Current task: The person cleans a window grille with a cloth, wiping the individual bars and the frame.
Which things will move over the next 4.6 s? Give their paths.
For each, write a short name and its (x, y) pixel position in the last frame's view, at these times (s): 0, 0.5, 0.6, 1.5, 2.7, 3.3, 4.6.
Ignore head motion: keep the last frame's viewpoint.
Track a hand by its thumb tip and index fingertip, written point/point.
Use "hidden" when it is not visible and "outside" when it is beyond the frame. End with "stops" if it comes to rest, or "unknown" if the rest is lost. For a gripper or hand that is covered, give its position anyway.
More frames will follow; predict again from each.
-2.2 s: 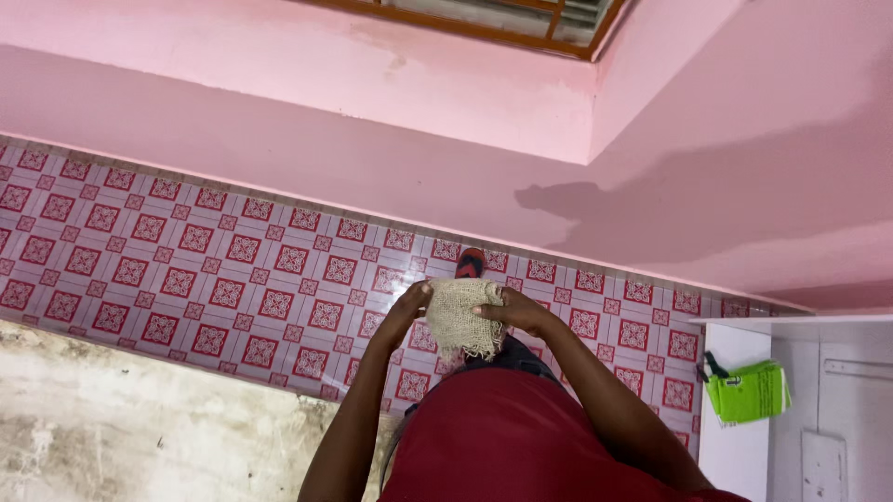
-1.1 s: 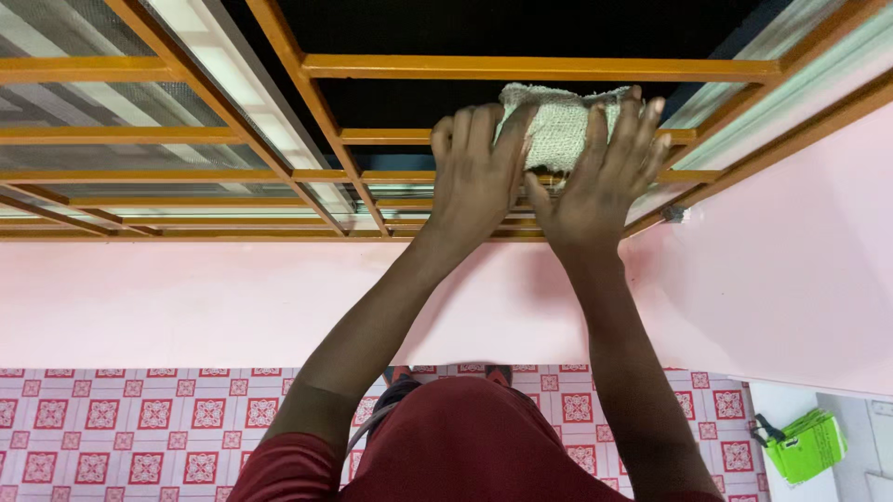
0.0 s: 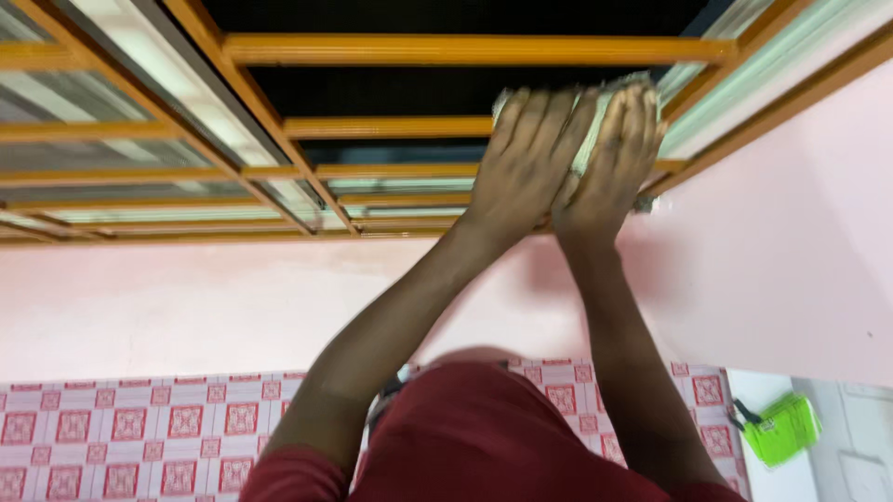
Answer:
beige woven cleaning cloth: (583, 128) (407, 134) (438, 139) (387, 134) (429, 186) (520, 204) (419, 220)
left hand: (572, 159)/(584, 93) (401, 156)/(401, 112) (433, 165)/(433, 118) (384, 193)/(394, 150) (419, 233)/(436, 199) (508, 226)/(522, 182) (407, 239)/(415, 204)
right hand: (576, 149)/(619, 93) (427, 167)/(416, 123) (459, 176)/(452, 132) (436, 182)/(408, 137) (462, 221)/(441, 197) (521, 217)/(535, 182) (430, 241)/(426, 205)

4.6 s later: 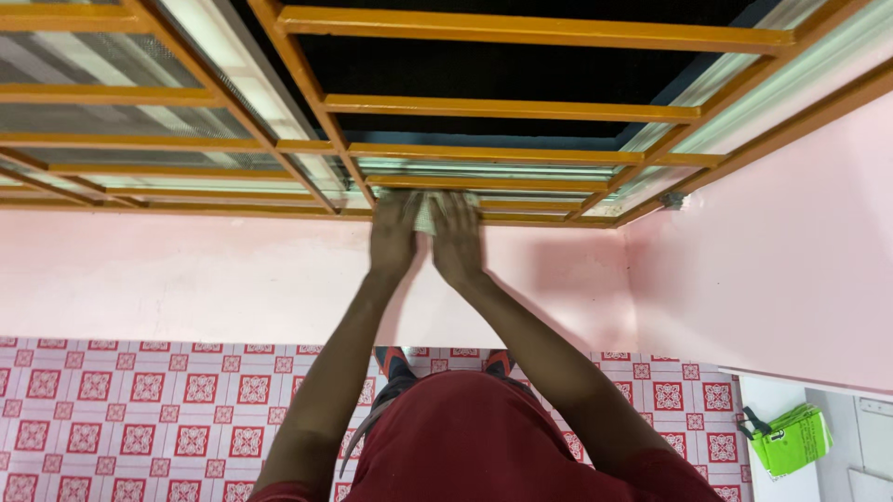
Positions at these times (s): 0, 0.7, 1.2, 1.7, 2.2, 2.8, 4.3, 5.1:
beige woven cleaning cloth: (426, 211) (559, 199) (426, 199) (530, 196) (509, 174) (497, 176) (652, 126) (424, 70)
left hand: (413, 229)/(422, 194) (531, 215)/(548, 170) (404, 216)/(417, 172) (528, 231)/(523, 175) (486, 212)/(504, 163) (496, 204)/(496, 158) (635, 160)/(679, 120) (420, 98)/(416, 32)
right hand: (436, 231)/(433, 196) (556, 210)/(562, 187) (426, 228)/(433, 177) (538, 219)/(541, 176) (486, 182)/(520, 151) (508, 192)/(506, 150) (629, 142)/(685, 80) (432, 88)/(436, 25)

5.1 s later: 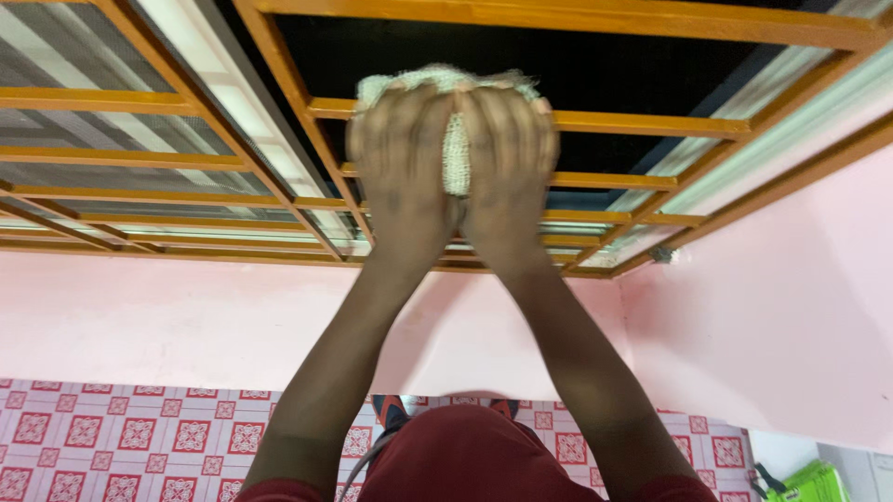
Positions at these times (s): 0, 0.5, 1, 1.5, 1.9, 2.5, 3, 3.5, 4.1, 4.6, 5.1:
beige woven cleaning cloth: (452, 125) (626, 180) (405, 174) (619, 190) (520, 261) (522, 262) (572, 239) (468, 180) (536, 176) (479, 177) (535, 218)
left hand: (445, 150)/(447, 93) (618, 229)/(629, 170) (390, 192)/(398, 156) (590, 247)/(619, 193) (501, 249)/(496, 236) (483, 275)/(486, 234) (520, 257)/(557, 200) (417, 205)/(455, 159) (516, 191)/(532, 144) (452, 205)/(469, 150) (517, 254)/(528, 208)
right hand: (458, 141)/(465, 86) (597, 186)/(655, 154) (416, 196)/(414, 154) (614, 229)/(644, 175) (548, 250)/(547, 228) (578, 311)/(586, 223) (585, 255)/(574, 202) (481, 231)/(493, 169) (538, 192)/(550, 146) (493, 193)/(485, 139) (540, 254)/(538, 207)

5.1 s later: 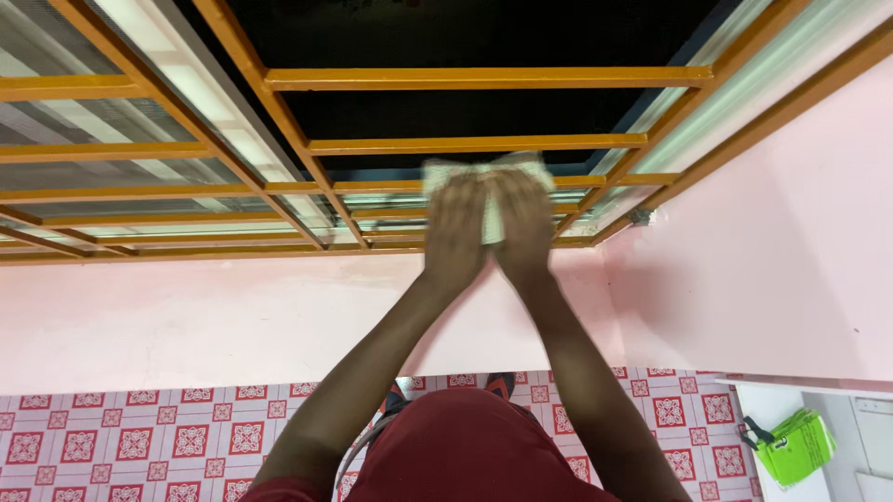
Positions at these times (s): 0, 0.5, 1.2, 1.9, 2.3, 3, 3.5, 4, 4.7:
beige woven cleaning cloth: (490, 192) (491, 182) (496, 218) (407, 224) (480, 247) (432, 241) (459, 242) (546, 231) (458, 224)
left hand: (476, 229)/(480, 183) (486, 222)/(485, 161) (489, 240)/(489, 200) (387, 239)/(394, 204) (470, 264)/(472, 227) (408, 253)/(422, 218) (455, 254)/(453, 220) (525, 246)/(547, 219) (445, 233)/(449, 204)
right hand: (499, 228)/(491, 181) (477, 204)/(497, 163) (501, 236)/(496, 212) (418, 242)/(404, 211) (489, 264)/(478, 229) (449, 250)/(437, 216) (478, 251)/(465, 220) (540, 248)/(549, 220) (469, 240)/(460, 203)

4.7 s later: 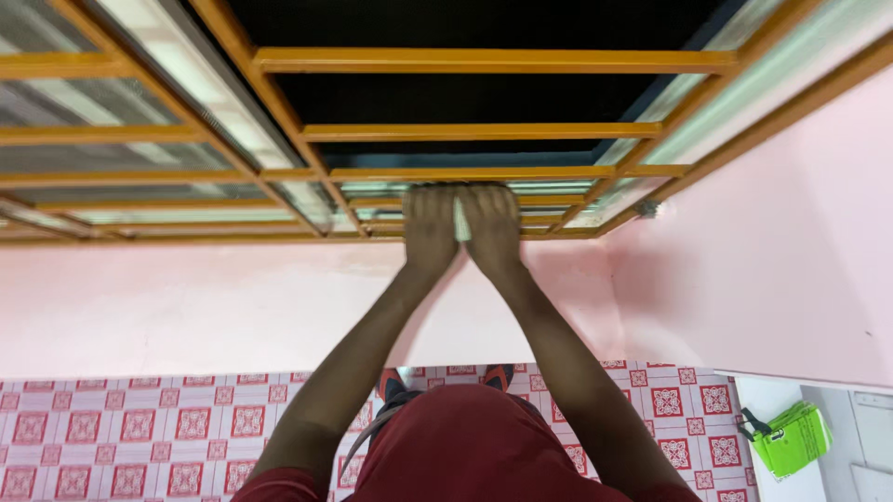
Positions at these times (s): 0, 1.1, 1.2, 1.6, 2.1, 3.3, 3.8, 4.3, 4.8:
beige woven cleaning cloth: (460, 211) (409, 187) (452, 185) (523, 186) (349, 205) (305, 155) (588, 113) (400, 105) (498, 152)
left hand: (447, 219)/(452, 190) (396, 198)/(396, 158) (446, 199)/(439, 156) (513, 220)/(520, 165) (342, 218)/(336, 176) (295, 193)/(285, 132) (570, 122)/(588, 63) (391, 131)/(388, 80) (464, 183)/(478, 129)
right hand: (471, 227)/(463, 190) (410, 202)/(402, 151) (445, 201)/(446, 154) (515, 190)/(532, 155) (361, 237)/(331, 161) (329, 197)/(290, 117) (564, 119)/(599, 68) (412, 122)/(407, 65) (514, 180)/(496, 131)

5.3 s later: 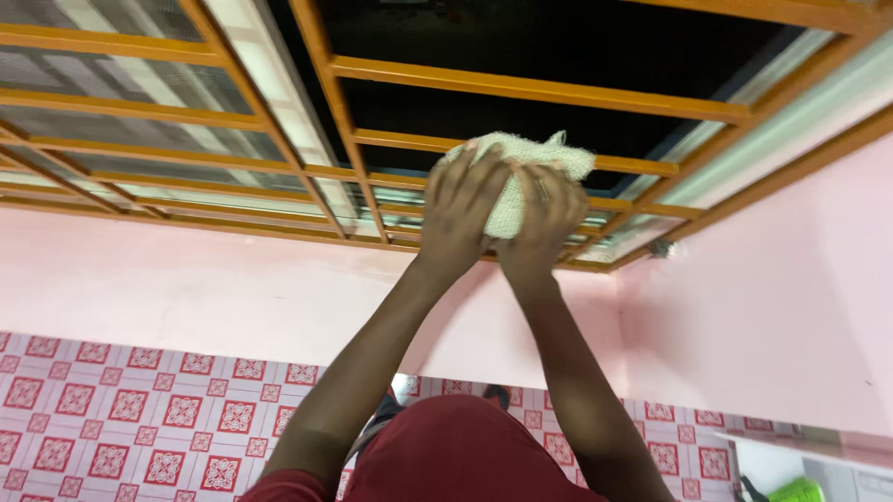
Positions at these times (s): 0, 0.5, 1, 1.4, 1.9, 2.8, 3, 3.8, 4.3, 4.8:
beige woven cleaning cloth: (513, 179) (400, 199) (413, 191) (400, 110) (395, 177) (429, 173) (484, 183) (803, 140) (634, 193) (676, 147)
left hand: (498, 223)/(510, 168) (390, 217)/(385, 174) (424, 204)/(410, 135) (420, 126)/(385, 37) (400, 188)/(381, 113) (398, 191)/(380, 131) (429, 179)/(441, 132) (797, 174)/(870, 125) (647, 227)/(683, 197) (668, 186)/(711, 155)
right hand: (497, 208)/(521, 164) (434, 229)/(393, 184) (422, 219)/(416, 166) (420, 139)/(419, 79) (402, 215)/(398, 156) (466, 208)/(433, 156) (508, 219)/(480, 160) (760, 129)/(823, 95) (608, 240)/(649, 190) (633, 178)/(712, 141)

